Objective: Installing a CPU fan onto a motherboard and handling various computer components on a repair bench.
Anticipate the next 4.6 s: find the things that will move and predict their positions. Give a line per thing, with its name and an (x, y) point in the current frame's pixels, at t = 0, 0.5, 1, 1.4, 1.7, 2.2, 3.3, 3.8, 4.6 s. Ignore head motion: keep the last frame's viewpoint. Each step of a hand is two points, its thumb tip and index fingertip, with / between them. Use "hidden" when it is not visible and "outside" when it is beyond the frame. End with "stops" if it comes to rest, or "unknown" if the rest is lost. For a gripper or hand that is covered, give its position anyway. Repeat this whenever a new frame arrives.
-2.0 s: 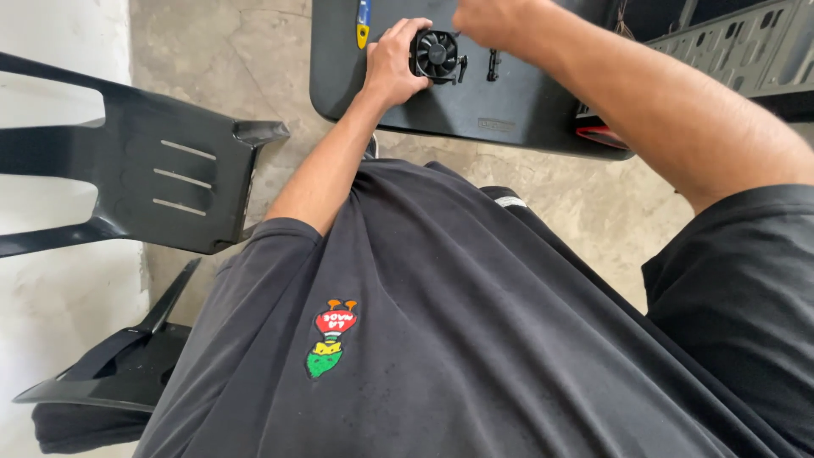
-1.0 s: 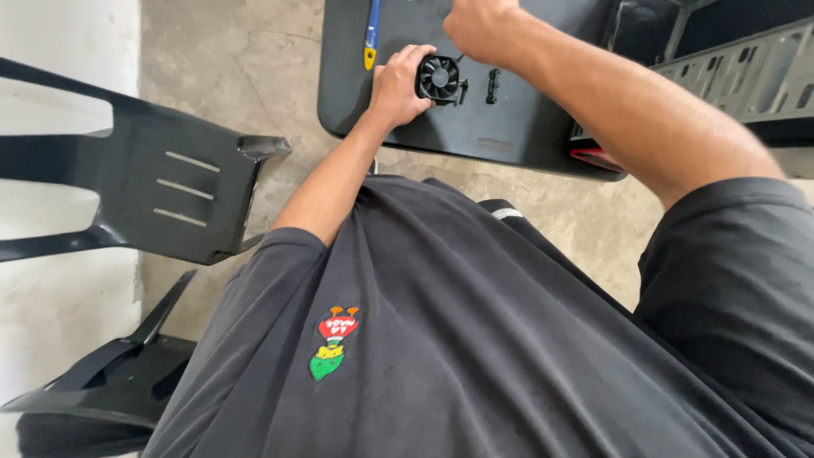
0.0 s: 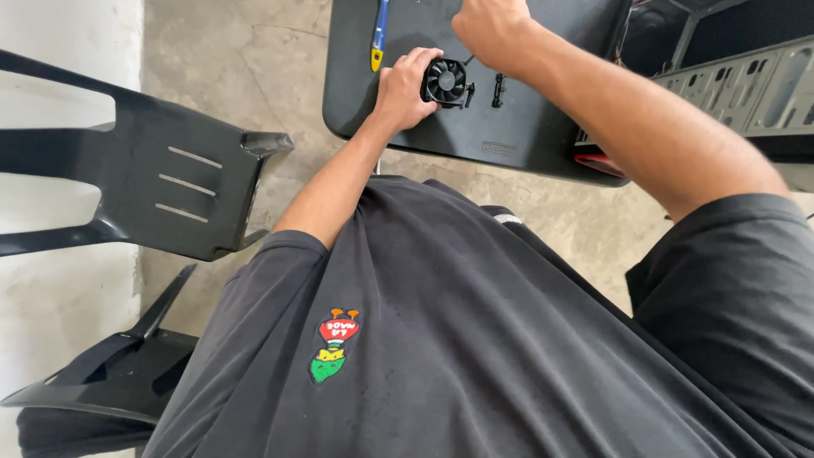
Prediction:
black CPU fan with heatsink: (445, 81) (447, 82) (447, 81) (447, 85) (449, 80) (436, 81) (435, 82) (429, 75) (434, 83)
yellow-handled screwdriver: (471, 59) (476, 59) (489, 47) (502, 34) hidden hidden hidden hidden hidden
right hand: (493, 41)/(484, 43) (506, 54)/(504, 50) (474, 49)/(500, 58) (493, 52)/(494, 56) (481, 48)/(480, 48) (456, 75)/(459, 66) (455, 76)/(451, 73) (451, 89)/(458, 90) (462, 78)/(455, 78)

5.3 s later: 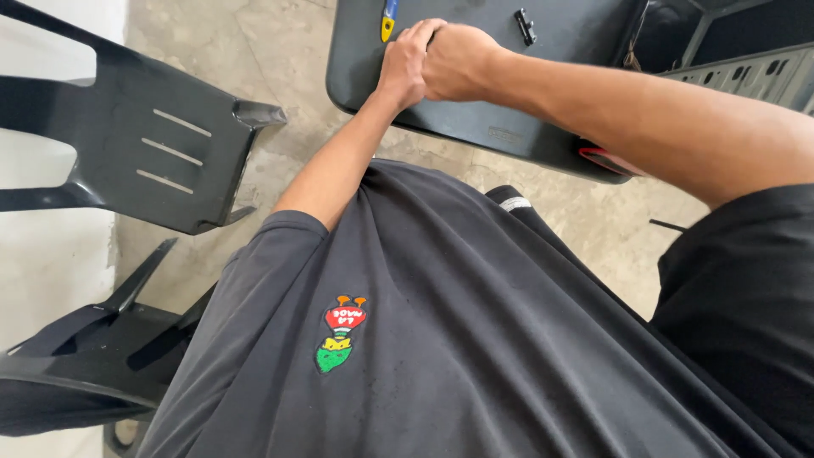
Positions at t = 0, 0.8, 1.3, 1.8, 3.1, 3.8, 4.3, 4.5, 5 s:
left hand: (443, 71)/(441, 28) (450, 85)/(443, 23) (450, 82)/(441, 22) (456, 75)/(443, 21) (297, 445)/(454, 367) (457, 88)/outside (441, 70)/(450, 28) (436, 71)/(446, 30) (420, 76)/(430, 35)
right hand: (442, 74)/(452, 75) (461, 52)/(465, 51) (458, 64)/(460, 60) (456, 73)/(451, 49) (470, 47)/(470, 57) (455, 40)/(444, 20) (433, 60)/(436, 54) (435, 58)/(438, 54) (430, 57)/(431, 44)

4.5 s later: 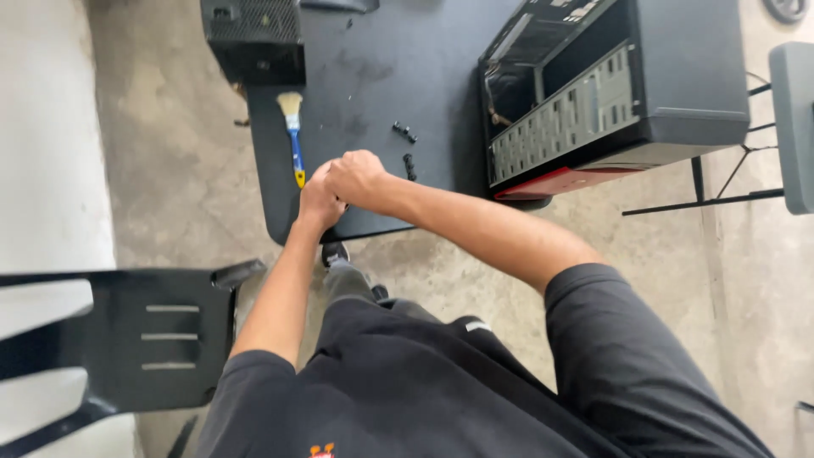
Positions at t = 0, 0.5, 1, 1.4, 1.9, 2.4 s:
black CPU fan with heatsink: hidden hidden hidden (340, 181) (354, 171) (353, 170)
right hand: (342, 182)/(343, 178) (338, 183)/(335, 174) (334, 177)/(338, 180) (344, 168)/(348, 165) (385, 172)/(394, 168) (375, 169)/(388, 160)

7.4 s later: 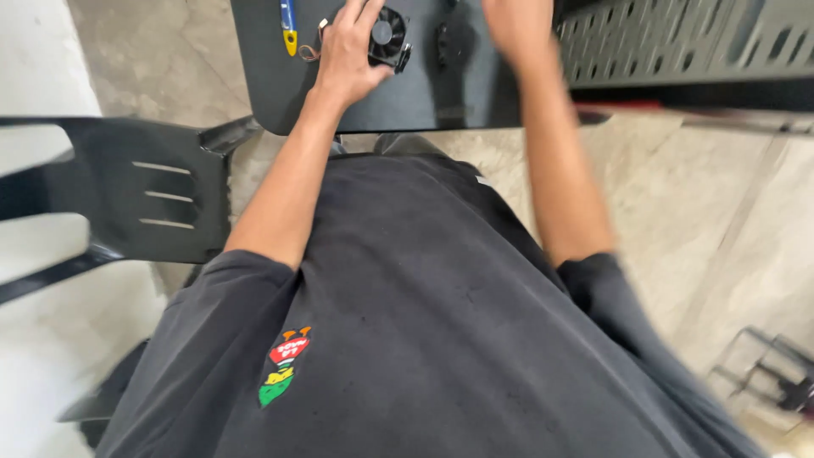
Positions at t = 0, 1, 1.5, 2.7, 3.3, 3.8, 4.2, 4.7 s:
black CPU fan with heatsink: (383, 34) (412, 78) (401, 60) (457, 111) (498, 126) (492, 123) (474, 123) (461, 111)
black plastic mounting bracket: (443, 45) (452, 70) (452, 63) (509, 122) (544, 140) (538, 130) (529, 124) (506, 127)
left hand: (396, 64)/outside (427, 104)/(397, 44) (410, 98)/(375, 8) (447, 131)/(448, 70) (488, 144)/(497, 98) (491, 145)/(487, 107) (464, 139)/(472, 106) (444, 127)/(451, 75)

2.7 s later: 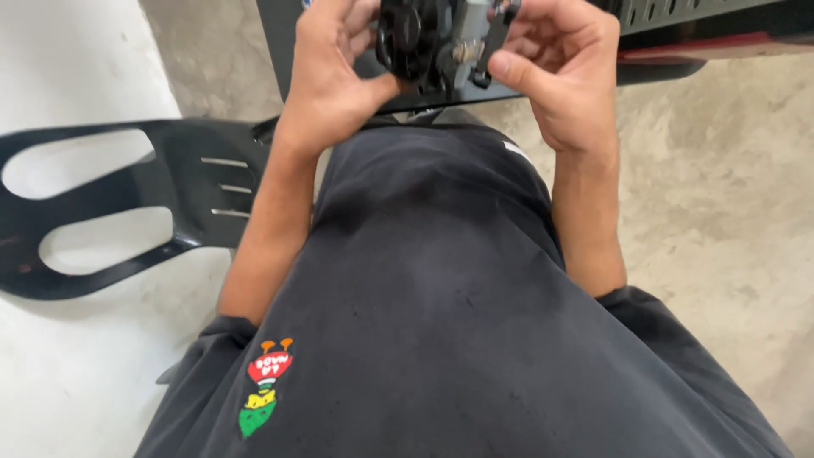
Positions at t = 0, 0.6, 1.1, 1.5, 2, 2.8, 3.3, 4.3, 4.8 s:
black CPU fan with heatsink: (430, 38) (476, 49) (466, 46) (443, 48) (438, 40) (423, 48) (421, 45) (427, 32) (427, 39)
black plastic mounting bracket: (493, 45) (536, 61) (527, 49) (513, 41) (498, 54) (459, 50) (457, 48) (462, 33) (463, 40)
left hand: (425, 65)/outside (468, 74)/(462, 11) (469, 74)/(451, 24) (434, 69)/(429, 23) (421, 61)/outside (413, 73)/(399, 40) (421, 66)/(402, 20) unknown
right hand: (487, 57)/(507, 17) (524, 73)/(553, 47) (519, 70)/(543, 27) (504, 65)/(529, 31) (500, 47)/(510, 24) (466, 59)/(446, 26) (447, 75)/(447, 35) (432, 76)/outside (432, 75)/(453, 5)

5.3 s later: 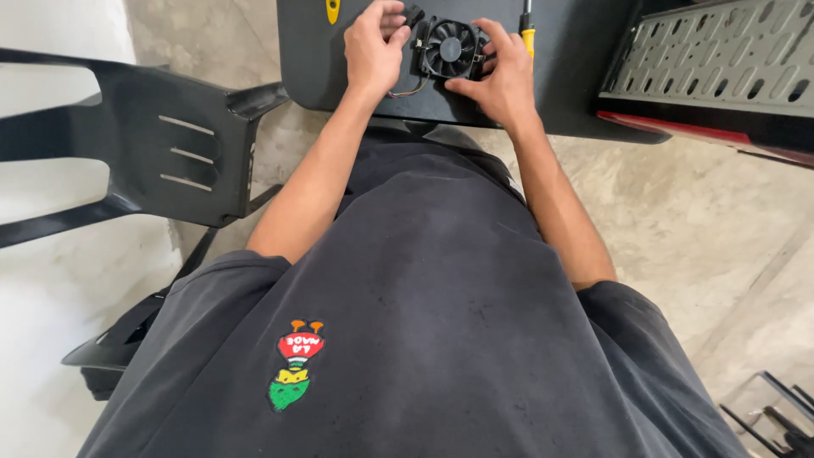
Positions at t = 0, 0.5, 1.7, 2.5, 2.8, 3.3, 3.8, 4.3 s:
black plastic mounting bracket: (412, 18) (405, 25) (413, 39) (418, 37) (410, 36) (416, 45) (421, 44) (423, 39)
left hand: (405, 26)/(403, 10) (390, 38)/(403, 18) (411, 51)/(393, 53) (410, 47)/(410, 39) (406, 49)/(403, 35) (412, 58)/(409, 44) (420, 56)/(415, 44) (429, 54)/(424, 43)

